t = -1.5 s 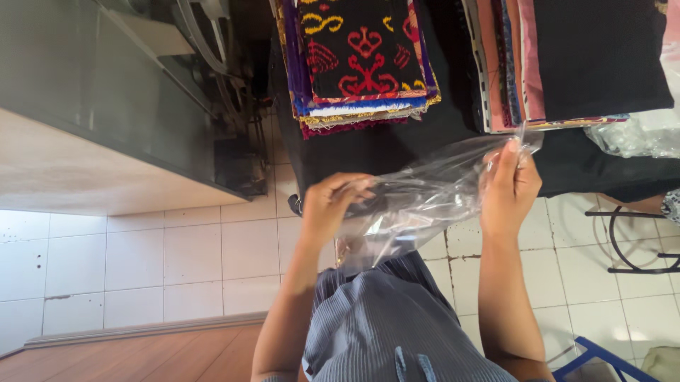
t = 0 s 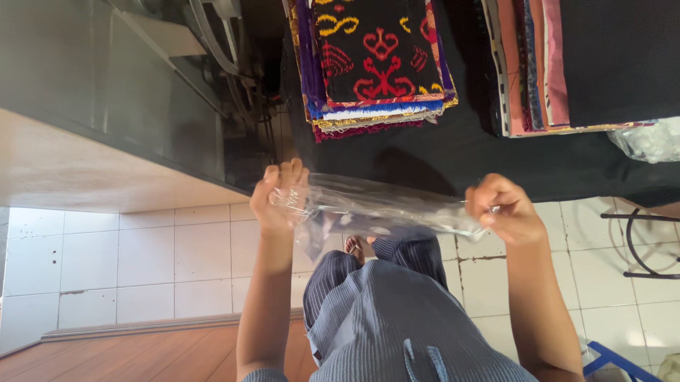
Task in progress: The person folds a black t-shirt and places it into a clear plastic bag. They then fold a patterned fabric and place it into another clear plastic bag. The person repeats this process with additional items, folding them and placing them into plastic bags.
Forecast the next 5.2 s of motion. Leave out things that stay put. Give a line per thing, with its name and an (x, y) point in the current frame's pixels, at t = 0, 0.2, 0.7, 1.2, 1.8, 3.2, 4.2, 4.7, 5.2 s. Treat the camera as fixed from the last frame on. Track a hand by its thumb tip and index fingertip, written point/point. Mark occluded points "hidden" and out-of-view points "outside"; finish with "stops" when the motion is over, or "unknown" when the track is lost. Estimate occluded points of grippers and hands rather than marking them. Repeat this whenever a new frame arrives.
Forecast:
clear plastic bag: (380, 212) (362, 218) (369, 226) (390, 209) (394, 204) (364, 186) (367, 195) (358, 191) (364, 181)
left hand: (274, 178)/(271, 194) (253, 184)/(260, 197) (267, 174)/(269, 190) (250, 191)/(267, 200) (312, 162)/(297, 186) (296, 153)/(294, 146) (274, 145)/(275, 135) (274, 164)/(264, 137) (269, 149)/(272, 143)
right hand: (490, 217)/(490, 206) (460, 229)/(453, 222) (477, 242)/(476, 235) (531, 213)/(520, 220) (500, 211)/(497, 208) (428, 154)/(433, 148) (431, 120)/(436, 111) (424, 147)/(423, 133) (445, 119)/(442, 117)

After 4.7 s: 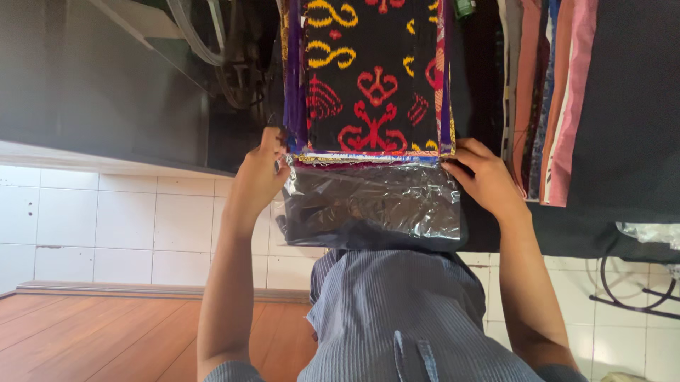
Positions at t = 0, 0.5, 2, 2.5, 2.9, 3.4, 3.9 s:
clear plastic bag: (371, 204) (378, 195) (380, 194) (391, 194) (382, 190) (390, 190) (394, 192)
left hand: (287, 164)/(281, 136) (285, 150)/(289, 145) (303, 148)/(303, 145) (313, 136)/(314, 134) (304, 109)/(308, 101) (326, 138)/(329, 129) (332, 137)/(342, 123)
right hand: (445, 167)/(446, 153) (471, 141)/(468, 138) (467, 140)/(474, 135) (486, 130)/(487, 125) (485, 129)/(481, 123) (476, 144)/(490, 136) (494, 135)/(488, 126)

